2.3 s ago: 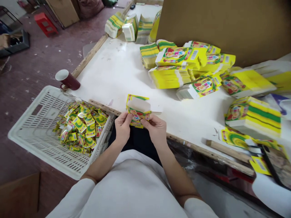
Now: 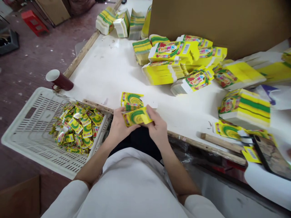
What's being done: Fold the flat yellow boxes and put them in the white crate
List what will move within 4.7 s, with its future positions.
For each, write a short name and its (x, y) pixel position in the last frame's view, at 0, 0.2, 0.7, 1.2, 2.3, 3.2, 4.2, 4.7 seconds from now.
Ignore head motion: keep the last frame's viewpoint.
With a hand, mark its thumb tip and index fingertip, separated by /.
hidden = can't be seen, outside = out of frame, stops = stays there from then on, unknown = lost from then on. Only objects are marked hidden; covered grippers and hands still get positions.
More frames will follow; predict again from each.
yellow printed box: (138, 117) (133, 115) (131, 117) (76, 121) (66, 133) stops
yellow printed box: (133, 99) (133, 99) (133, 99) (133, 99) (127, 115) (138, 126) (136, 126) (133, 117)
left hand: (137, 125)/(126, 109) (129, 116)/(121, 110) (129, 116)/(125, 111) (73, 115)/(70, 115) (115, 117)/(123, 107) (140, 133)/(136, 114) (140, 132)/(136, 115) (126, 116)/(121, 110)
right hand: (148, 119)/(146, 105) (140, 122)/(139, 109) (137, 125)/(135, 118) (137, 107)/(139, 96) (143, 116)/(137, 115) (140, 117)/(140, 123) (136, 126)/(132, 111) (136, 126)/(133, 112)

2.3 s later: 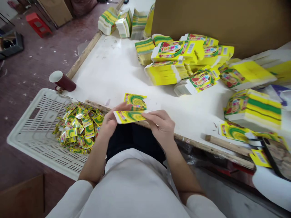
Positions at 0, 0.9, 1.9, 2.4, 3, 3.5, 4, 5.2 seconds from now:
yellow printed box: (130, 116) (141, 128) (139, 128) (135, 118) (102, 116) hidden hidden hidden
yellow printed box: (136, 100) (136, 100) (136, 100) (136, 100) (136, 100) (128, 111) (131, 110) (138, 123)
left hand: (118, 118)/(126, 109) (143, 135)/(138, 115) (143, 133)/(139, 116) (129, 117)/(124, 111) (99, 113)/(96, 112) (125, 124)/(127, 108) (119, 111)/(128, 107) (139, 129)/(135, 113)
right hand: (146, 117)/(139, 116) (144, 119)/(143, 125) (139, 127)/(135, 113) (139, 127)/(135, 113) (139, 115)/(147, 97) (135, 120)/(136, 107) (133, 118)/(133, 113) (145, 115)/(141, 118)

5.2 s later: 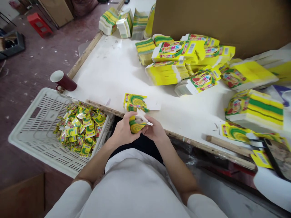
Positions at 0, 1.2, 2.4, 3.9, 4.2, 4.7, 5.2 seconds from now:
yellow printed box: (136, 101) (136, 101) (134, 102) (136, 118) (142, 131) (141, 123) (140, 122)
left hand: (139, 129)/(135, 113) (134, 126)/(132, 113) (118, 132)/(117, 123) (141, 126)/(128, 103) (142, 134)/(138, 121) (139, 130)/(138, 120) (139, 128)/(136, 111)
right hand: (145, 114)/(141, 118) (142, 124)/(136, 119) (142, 111)/(143, 101) (143, 124)/(150, 109) (142, 118)/(138, 120) (139, 125)/(136, 117) (144, 121)/(141, 107)

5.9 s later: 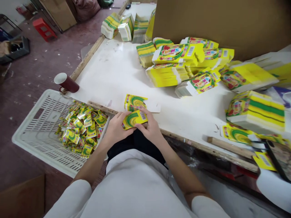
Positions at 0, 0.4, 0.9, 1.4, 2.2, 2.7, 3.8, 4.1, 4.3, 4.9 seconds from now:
yellow printed box: (135, 119) (84, 126) stops
yellow printed box: (136, 101) (136, 101) (114, 115) (133, 114) (134, 116) (136, 119) stops
left hand: (134, 127)/(132, 113) (95, 126)/(88, 118) (109, 113)/(127, 100) (127, 113)/(127, 112) (140, 124)/(128, 104) (139, 127)/(131, 114) (135, 126)/(134, 115) (136, 128)/(134, 114) (137, 125)/(135, 113) (137, 126)/(135, 113)
right hand: (135, 124)/(138, 109) (143, 109)/(143, 101) (123, 138)/(127, 120) (136, 120)/(135, 118) (142, 126)/(148, 115) (149, 119)/(139, 116) (141, 123)/(142, 108) (143, 126)/(137, 119) (143, 123)/(137, 116) (144, 124)/(138, 120)

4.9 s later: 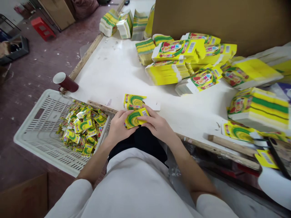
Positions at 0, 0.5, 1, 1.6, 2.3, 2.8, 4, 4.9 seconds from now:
yellow printed box: (137, 117) (139, 118) (140, 119) (140, 120) (134, 118) (128, 119) hidden hidden
yellow printed box: (135, 101) (135, 101) (135, 101) (135, 101) (135, 101) (135, 101) (123, 113) (135, 113)
left hand: (137, 125)/(135, 112) (138, 125)/(134, 112) (138, 124)/(135, 113) (139, 125)/(136, 114) (129, 117)/(125, 109) (123, 119)/(118, 109) (105, 107)/(126, 103) (142, 122)/(131, 104)

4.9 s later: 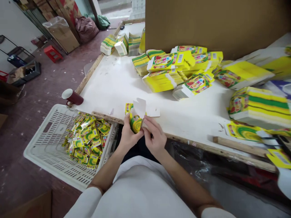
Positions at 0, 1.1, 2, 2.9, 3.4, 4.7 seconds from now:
yellow printed box: (136, 120) (141, 127) (140, 122) hidden hidden hidden
yellow printed box: (129, 108) (129, 108) (129, 108) (125, 120) (135, 122) (144, 126)
left hand: (144, 128)/(132, 112) (142, 134)/(140, 120) (134, 121)/(132, 117) (121, 115)/(132, 111) (129, 120)/(130, 118) (145, 134)/(140, 116)
right hand: (147, 129)/(144, 120) (140, 128)/(137, 117) (145, 127)/(144, 118) (132, 132)/(133, 120) (141, 122)/(138, 121) (159, 120)/(145, 121)

